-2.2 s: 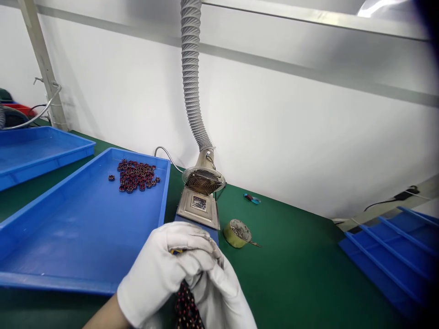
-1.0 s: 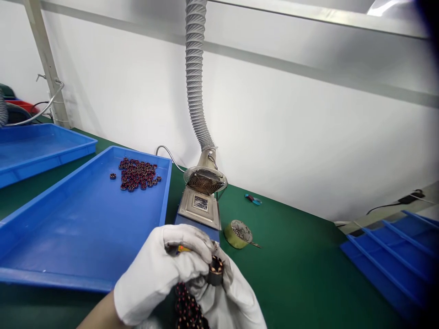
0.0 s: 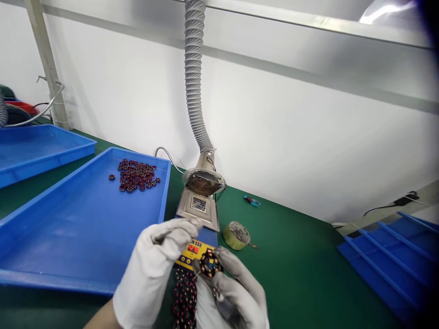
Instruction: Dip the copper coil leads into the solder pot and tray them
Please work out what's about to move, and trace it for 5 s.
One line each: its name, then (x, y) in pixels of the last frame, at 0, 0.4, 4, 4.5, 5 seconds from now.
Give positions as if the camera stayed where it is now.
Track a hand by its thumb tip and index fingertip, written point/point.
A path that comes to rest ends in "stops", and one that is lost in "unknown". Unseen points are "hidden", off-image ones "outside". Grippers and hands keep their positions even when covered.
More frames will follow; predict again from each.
copper coil with metal ring: (210, 263) (206, 263) hidden (221, 198) (205, 209)
left hand: (191, 235)/(194, 233) (189, 245)/(189, 238) unknown
right hand: (207, 276)/(213, 278) (197, 268)/(207, 276) (213, 209)/(204, 209) (219, 200)/(212, 194) (203, 202)/(204, 204)

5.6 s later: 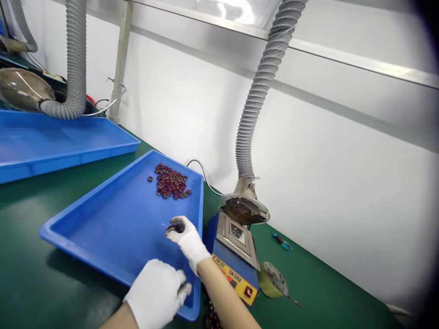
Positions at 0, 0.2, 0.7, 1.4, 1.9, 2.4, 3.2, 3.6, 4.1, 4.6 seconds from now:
copper coil with metal ring: (174, 228) (163, 223) hidden hidden hidden hidden hidden hidden hidden hidden
copper coil with metal ring: hidden hidden hidden hidden (334, 320) outside (306, 323) (302, 320) (298, 317) (303, 322)
left hand: (186, 281)/(178, 289) (185, 281)/(176, 288) (187, 283)/(180, 280) (222, 315)/(223, 326) (303, 308)/(319, 280) outside/(334, 324) (307, 321)/(332, 314) (321, 322)/(311, 321) (287, 294)/(301, 308) outside/(338, 325)
right hand: (165, 228)/(171, 222) (159, 213)/(159, 214) (288, 271)/(283, 246) unknown

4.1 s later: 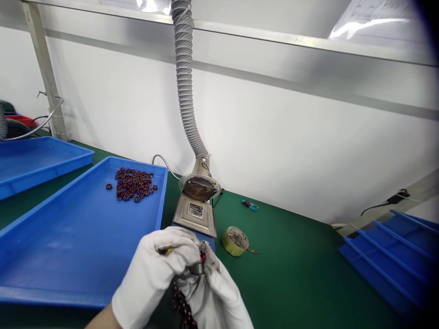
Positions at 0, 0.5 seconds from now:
left hand: (188, 248)/(194, 255) (206, 280)/(214, 258)
right hand: (205, 255)/(200, 246) (213, 253)/(202, 245)

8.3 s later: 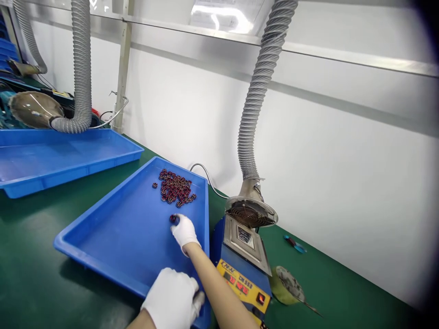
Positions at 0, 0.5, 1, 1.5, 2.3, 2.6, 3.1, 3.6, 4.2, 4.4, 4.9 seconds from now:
copper coil with metal ring: hidden hidden hidden outside outside (332, 325) outside outside outside (317, 324) (306, 316)
left hand: (200, 290)/(191, 298) (204, 294)/(196, 290) (222, 323)/(226, 326) outside outside/(347, 328) (329, 327)/(330, 308) outside/(334, 321) outside/(329, 327) (294, 301)/(321, 326) (307, 310)/(321, 301) (288, 305)/(307, 292)
right hand: (171, 220)/(172, 215) outside/(403, 318) outside outside/(368, 319) outside/(359, 327) (319, 323)/(314, 299) (314, 328)/(330, 323) outside (311, 315)/(295, 297) outside/(299, 300) (319, 328)/(300, 299)

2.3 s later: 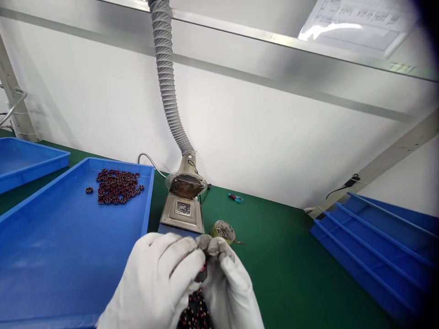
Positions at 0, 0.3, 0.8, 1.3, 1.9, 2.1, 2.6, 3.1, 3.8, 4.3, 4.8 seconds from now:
copper coil with metal ring: (202, 271) (195, 258) (191, 267) (189, 273) (190, 268) (192, 262) (182, 261) (190, 255) (190, 266) (190, 269) (185, 274)
left hand: (198, 272)/(203, 255) (183, 262)/(191, 245) (187, 269)/(196, 254) (187, 269)/(192, 261) (169, 253)/(184, 264) (174, 256)/(184, 242) (169, 259)/(180, 240) (175, 267)/(187, 233) (175, 270)/(186, 258) (178, 273)/(187, 269) (190, 252)/(195, 247)
right hand: (221, 250)/(215, 248) (191, 261)/(193, 242) (189, 267)/(193, 257) (221, 259)/(230, 258) (193, 257)/(189, 246) (202, 262)/(186, 248) (190, 265)/(187, 247) (204, 253)/(194, 245) (196, 256)/(186, 243) (194, 260)/(190, 248) (178, 278)/(189, 284)

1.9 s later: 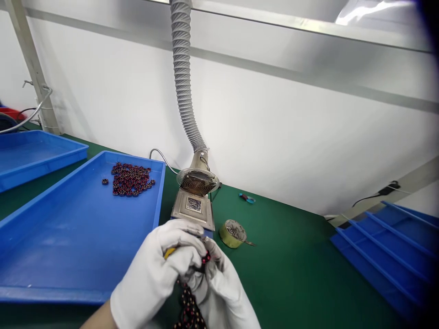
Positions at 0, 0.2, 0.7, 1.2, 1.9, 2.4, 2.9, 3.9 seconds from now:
copper coil with metal ring: (204, 261) (206, 256) (196, 254) (205, 249) (204, 260) (204, 262) (199, 266) (200, 265)
left hand: (184, 245)/(199, 257) (189, 248)/(199, 236) (183, 250)/(195, 233) (189, 259)/(201, 228) (189, 261)/(200, 251) (192, 265)/(203, 261) (205, 245)/(209, 241) (191, 236)/(189, 223)
right hand: (206, 251)/(202, 241) (216, 257)/(199, 242) (204, 258)/(200, 241) (218, 248)/(208, 240) (210, 250)/(200, 237) (207, 254)/(202, 243) (191, 269)/(203, 276) (199, 283)/(203, 291)

